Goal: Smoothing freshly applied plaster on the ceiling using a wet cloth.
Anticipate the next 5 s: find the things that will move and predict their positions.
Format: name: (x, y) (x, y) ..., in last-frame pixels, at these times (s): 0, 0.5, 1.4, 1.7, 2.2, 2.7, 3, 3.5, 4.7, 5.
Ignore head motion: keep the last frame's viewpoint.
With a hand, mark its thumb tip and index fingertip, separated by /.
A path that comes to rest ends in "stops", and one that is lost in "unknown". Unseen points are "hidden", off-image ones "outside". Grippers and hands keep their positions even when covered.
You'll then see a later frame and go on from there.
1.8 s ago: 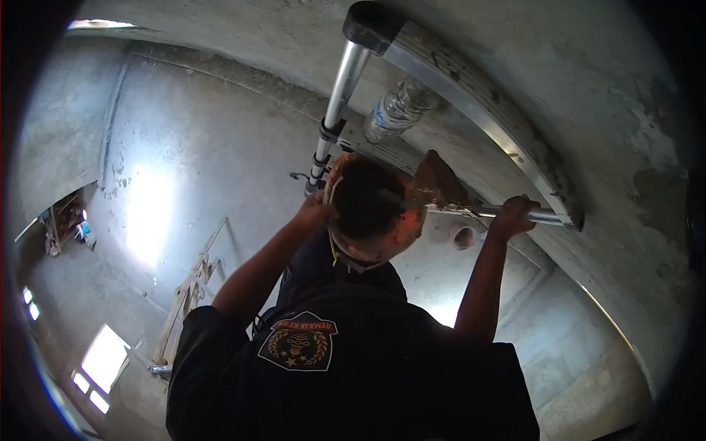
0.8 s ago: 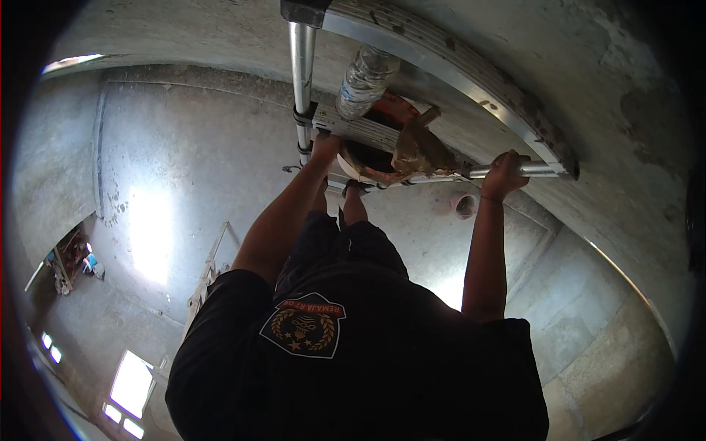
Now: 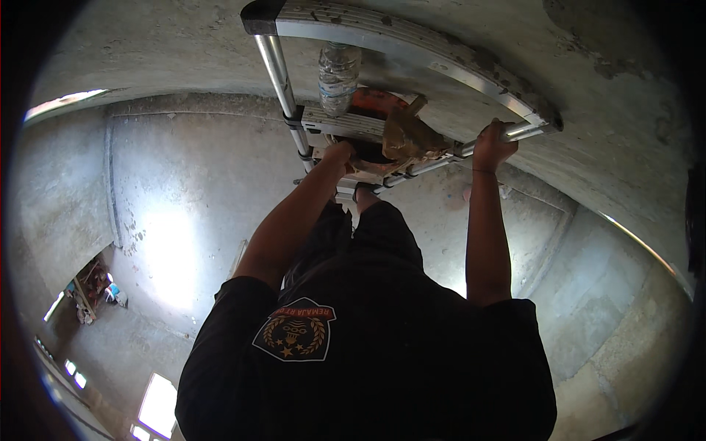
crumpled brown paper rag: (411, 135) (411, 135) (411, 135) (411, 135) (402, 134) (397, 166) (358, 165) hidden hidden hidden
left hand: (356, 143)/(353, 146) (341, 160)/(339, 155) (286, 63)/(241, 44) (292, 52)/(248, 39) unknown
right hand: (493, 117)/(495, 120) (493, 118)/(496, 120) (495, 117)/(495, 122) (408, 175)/(421, 143) (415, 150)/(407, 124) (409, 165)/(409, 155) (371, 168)/(368, 158) (356, 150)/(356, 137) (346, 144)/(346, 136) (351, 141)/(351, 134)

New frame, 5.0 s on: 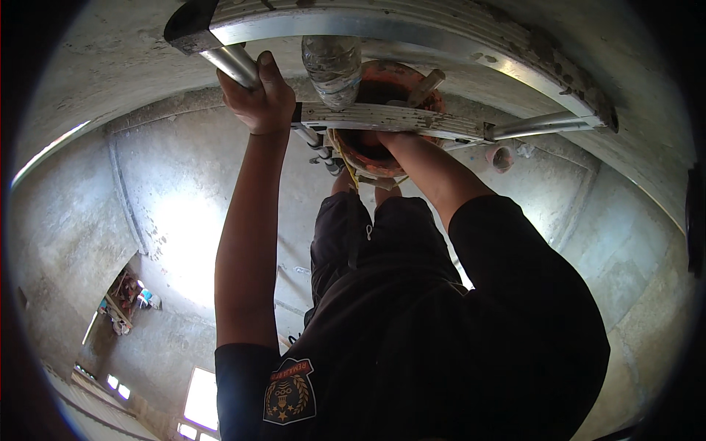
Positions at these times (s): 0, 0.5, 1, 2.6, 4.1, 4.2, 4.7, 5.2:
crumpled brown paper rag: hidden hidden (380, 141) (467, 178) (474, 173) (472, 170) (437, 146) (409, 155)
clear plastic water bottle: (332, 71) (332, 71) (332, 71) (332, 71) (332, 71) (334, 55) (335, 183) (330, 193)
left hand: (263, 56)/(239, 53) (267, 53)/(244, 52) (281, 44)/(257, 55) (284, 37)/(264, 50) (363, 74)/(299, 40) (364, 61)/(298, 26) (344, 181)/(343, 105) (336, 203)/(338, 135)
right hand: (365, 123)/(364, 114) (372, 124)/(371, 115) (390, 135)/(386, 127) (476, 191)/(478, 162) (484, 179)/(486, 151) (482, 177)/(484, 149) (445, 144)/(443, 122) (422, 154)/(421, 128)

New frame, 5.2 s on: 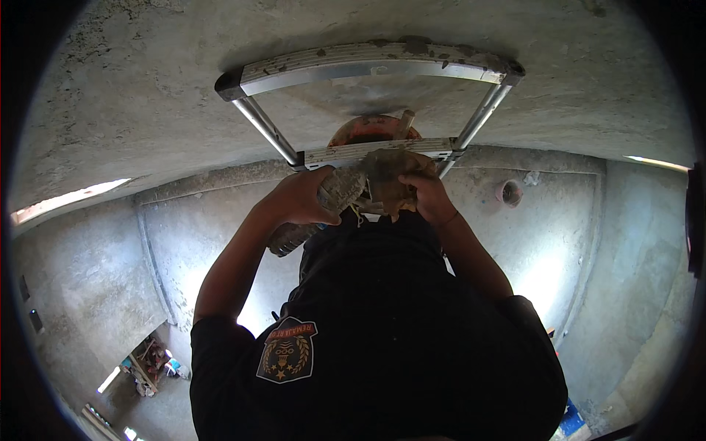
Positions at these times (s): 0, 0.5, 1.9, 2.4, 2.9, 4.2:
crumpled brown paper rag: (392, 180) (472, 158) hidden hidden hidden hidden
clear plastic water bottle: (324, 206) (310, 164) (341, 135) (342, 130) stops
left hand: (335, 223)/(331, 173) (346, 178)/(316, 141) (342, 144)/(331, 123) (347, 139)/(334, 122) stops
right hand: (402, 178)/(398, 158) (483, 166)/(479, 143) unknown

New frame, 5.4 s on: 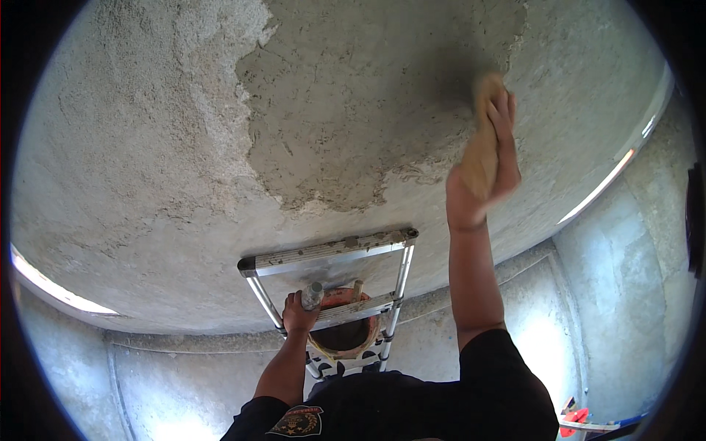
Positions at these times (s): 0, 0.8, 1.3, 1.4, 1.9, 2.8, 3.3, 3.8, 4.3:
crumpled brown paper rag: (483, 138) (395, 238) (382, 254) (383, 255) (386, 266) (371, 193) (369, 192) (364, 178) (358, 175)
right hand: (462, 128)/(474, 101) (416, 223)/(393, 207) (388, 251)/(382, 229) (391, 252)/(382, 232) (401, 263)/(387, 244) (370, 205)/(359, 186) (369, 201)/(357, 182) (355, 193)/(344, 177) (349, 185)/(340, 170)

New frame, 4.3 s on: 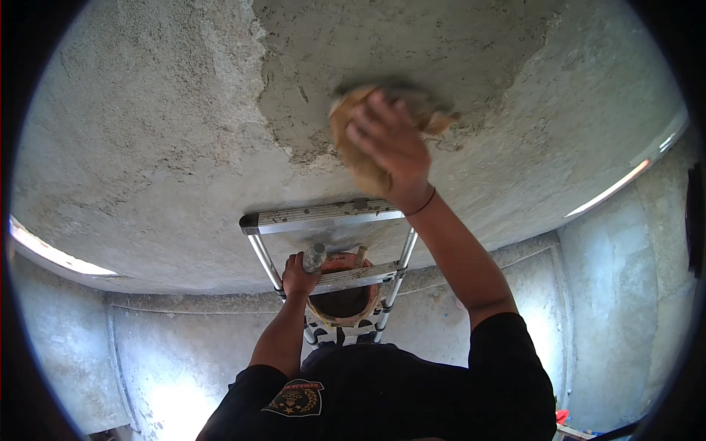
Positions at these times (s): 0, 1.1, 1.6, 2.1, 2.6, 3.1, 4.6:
crumpled brown paper rag: (377, 132) (379, 139) (360, 151) (325, 163) (314, 168) (311, 153) (358, 160)
right hand: (366, 142)/(358, 125) (370, 142)/(355, 129) (349, 165)/(335, 151) (314, 180)/(299, 170) (306, 187)/(293, 176) (305, 170)/(290, 165) (342, 174)/(331, 164)

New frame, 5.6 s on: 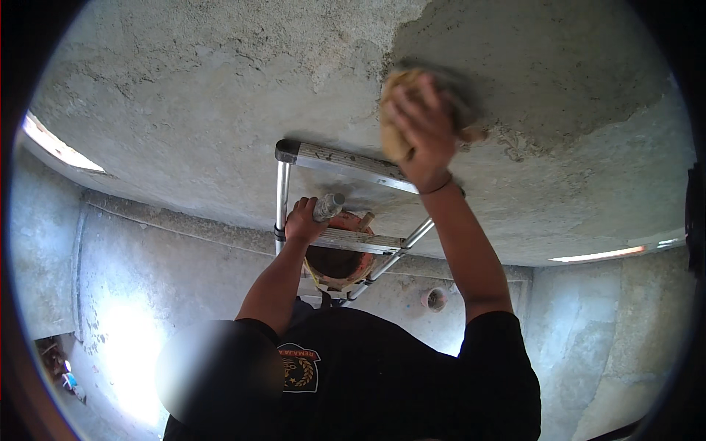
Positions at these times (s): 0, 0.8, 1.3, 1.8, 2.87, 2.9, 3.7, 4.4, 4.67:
crumpled brown paper rag: (419, 112) (480, 156) (440, 131) (455, 112) (408, 246) (405, 248) (371, 246) (377, 247) (378, 246)
right hand: (393, 125)/(386, 112) (466, 151)/(467, 136) (439, 136)/(441, 108) (432, 115)/(448, 89) (420, 237)/(410, 227) (415, 239)/(406, 230) (371, 238)/(369, 235) (377, 237)/(378, 233) (378, 237)/(379, 233)

